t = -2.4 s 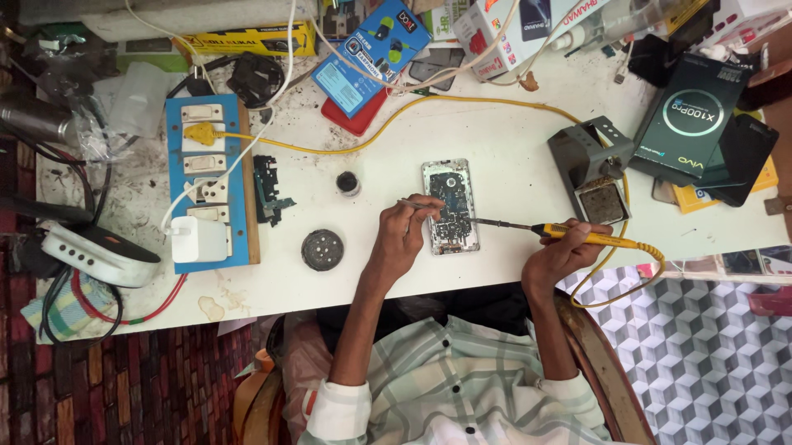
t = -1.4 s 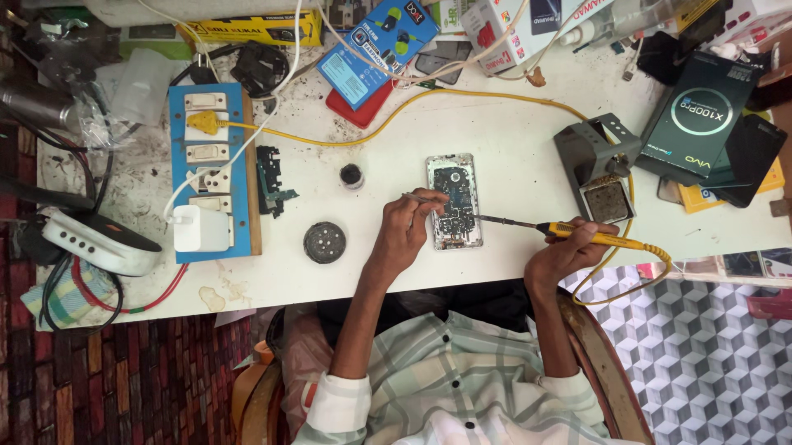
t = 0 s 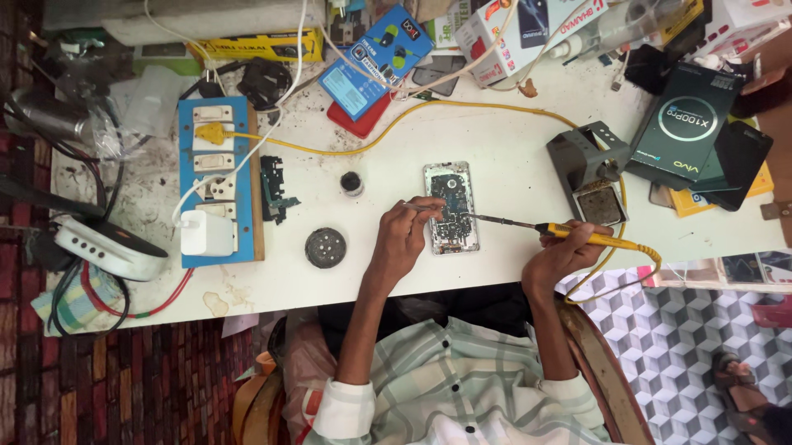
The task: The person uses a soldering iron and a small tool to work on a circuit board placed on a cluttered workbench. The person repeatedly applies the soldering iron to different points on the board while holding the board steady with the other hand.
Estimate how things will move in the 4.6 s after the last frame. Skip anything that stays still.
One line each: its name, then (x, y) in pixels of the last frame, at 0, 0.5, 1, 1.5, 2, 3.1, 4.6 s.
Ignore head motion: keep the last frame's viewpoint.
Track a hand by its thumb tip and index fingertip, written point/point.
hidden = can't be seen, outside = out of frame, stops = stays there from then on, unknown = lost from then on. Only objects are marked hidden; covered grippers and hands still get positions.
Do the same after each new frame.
metal tweezers: (423, 208) (416, 176) (445, 189) (440, 180) (444, 187) (417, 181) (419, 203)
left hand: (426, 210)/(436, 210) (451, 193)/(420, 170) (450, 253)/(438, 172) (451, 244)/(425, 171) (447, 246)/(419, 168) (427, 171)/(432, 164) (430, 206)/(440, 207)

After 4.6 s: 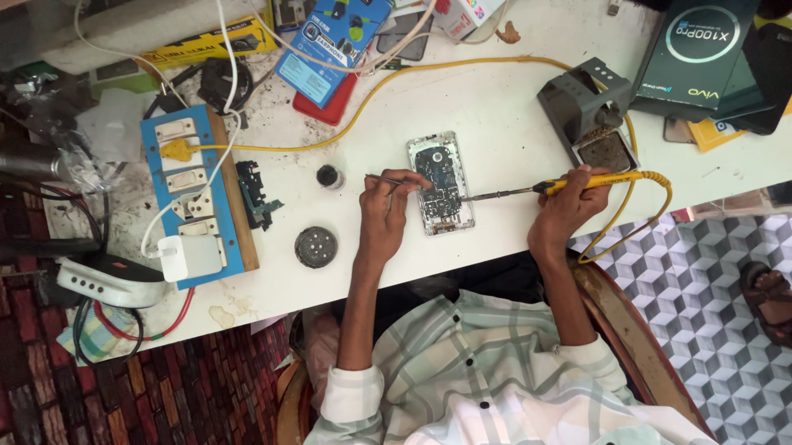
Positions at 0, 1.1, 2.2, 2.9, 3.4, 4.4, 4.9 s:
right hand: (585, 166)/(576, 177) (572, 171)/(559, 183) stops

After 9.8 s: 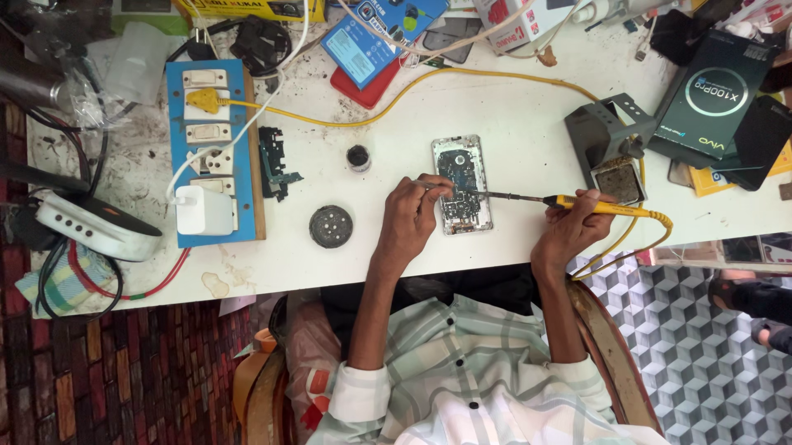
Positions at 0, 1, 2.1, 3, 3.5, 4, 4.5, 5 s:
right hand: (597, 193)/(580, 196) (606, 199)/(588, 214) (598, 199)/(588, 209) (596, 197)/(583, 209) (593, 196)/(583, 207) stops

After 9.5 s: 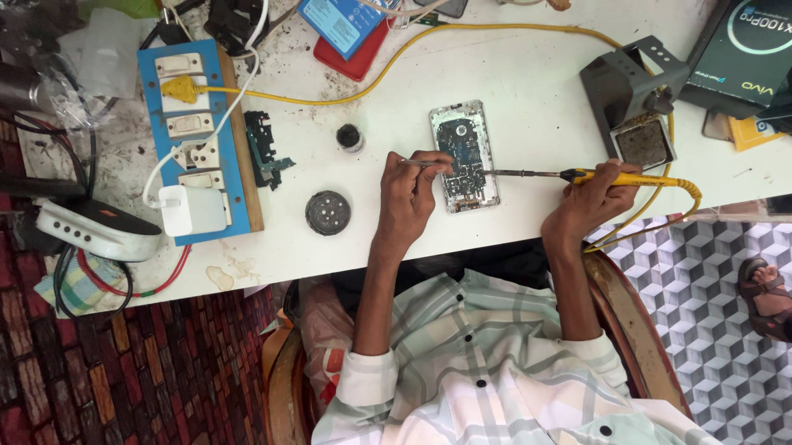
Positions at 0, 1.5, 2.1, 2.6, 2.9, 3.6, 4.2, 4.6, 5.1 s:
yellow soldering iron: (584, 177) (580, 171) (580, 173) (581, 170) (583, 170) (605, 179) (614, 177) (602, 169) (582, 167)
metal tweezers: (426, 163) (425, 163) (426, 163) (426, 163) (427, 159) (408, 143) (398, 139) (391, 136) (397, 155)
opened phone with exposed circuit board: (464, 156) (464, 156) (464, 156) (464, 156) (464, 156) (464, 156) (457, 153) (453, 169) (451, 172)
round black perforated disc: (328, 213) (328, 213) (328, 213) (328, 213) (328, 213) (328, 213) (328, 213) (328, 213) (369, 171)
left hand: (432, 165)/(441, 174) (436, 164)/(446, 172) (436, 164)/(446, 171) (433, 164)/(444, 170) (433, 163)/(445, 171) (433, 140)/(445, 134) (456, 141)/(404, 93) (418, 154)/(382, 151) (417, 163)/(396, 164)
right hand: (619, 161)/(606, 172) (615, 157)/(598, 166) (612, 159)/(604, 159) (615, 155)/(601, 161) (617, 153)/(601, 163) (649, 173)/(611, 179) (657, 171)/(625, 177) (630, 154)/(614, 168) (607, 147)/(598, 158)

